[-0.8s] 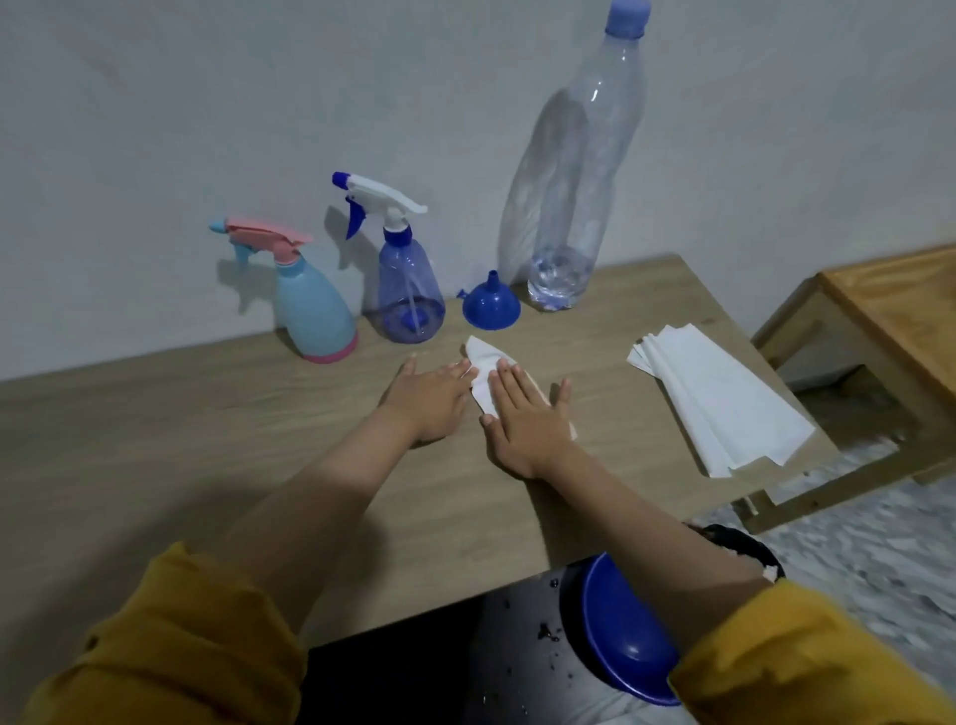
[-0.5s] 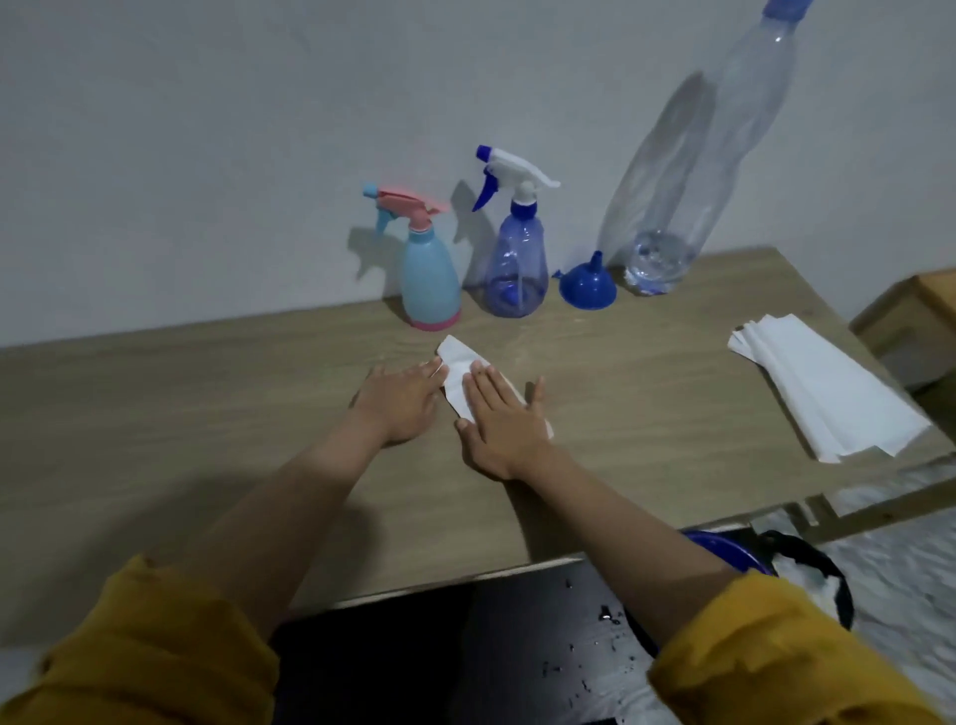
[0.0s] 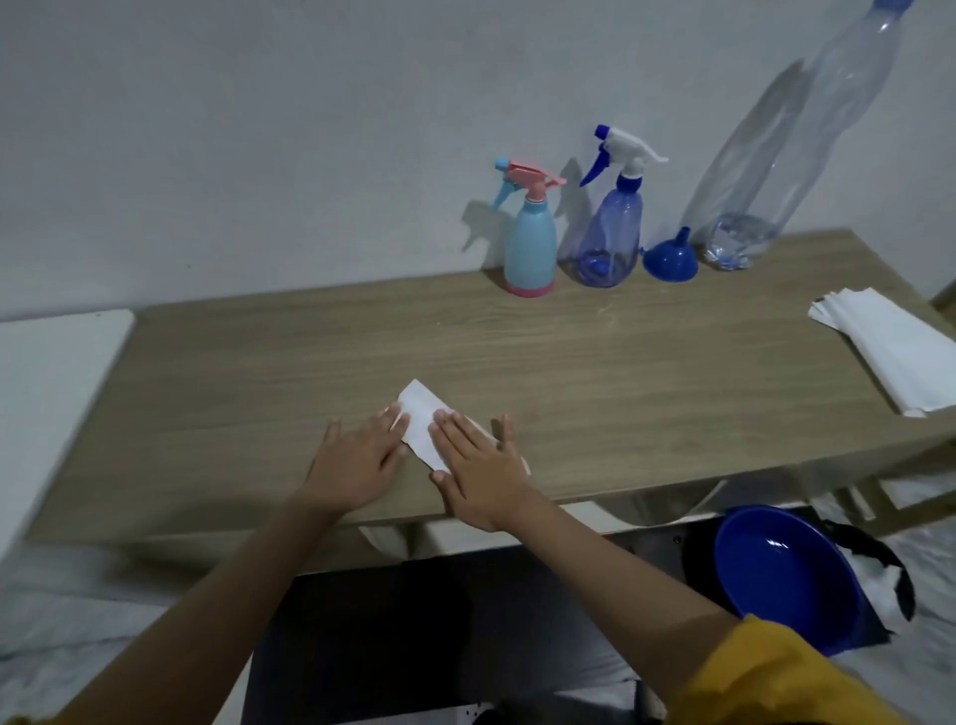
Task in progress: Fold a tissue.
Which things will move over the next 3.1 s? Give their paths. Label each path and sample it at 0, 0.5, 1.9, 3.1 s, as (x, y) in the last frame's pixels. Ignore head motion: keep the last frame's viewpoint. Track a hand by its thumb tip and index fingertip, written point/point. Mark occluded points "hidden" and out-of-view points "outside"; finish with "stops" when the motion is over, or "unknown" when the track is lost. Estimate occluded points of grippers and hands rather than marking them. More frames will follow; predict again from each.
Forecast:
folded white tissue: (442, 423) (551, 437) outside outside
left hand: (408, 445)/(407, 412) (538, 454)/(520, 419) outside outside
right hand: (438, 466)/(436, 421) (565, 486)/(555, 443) outside outside

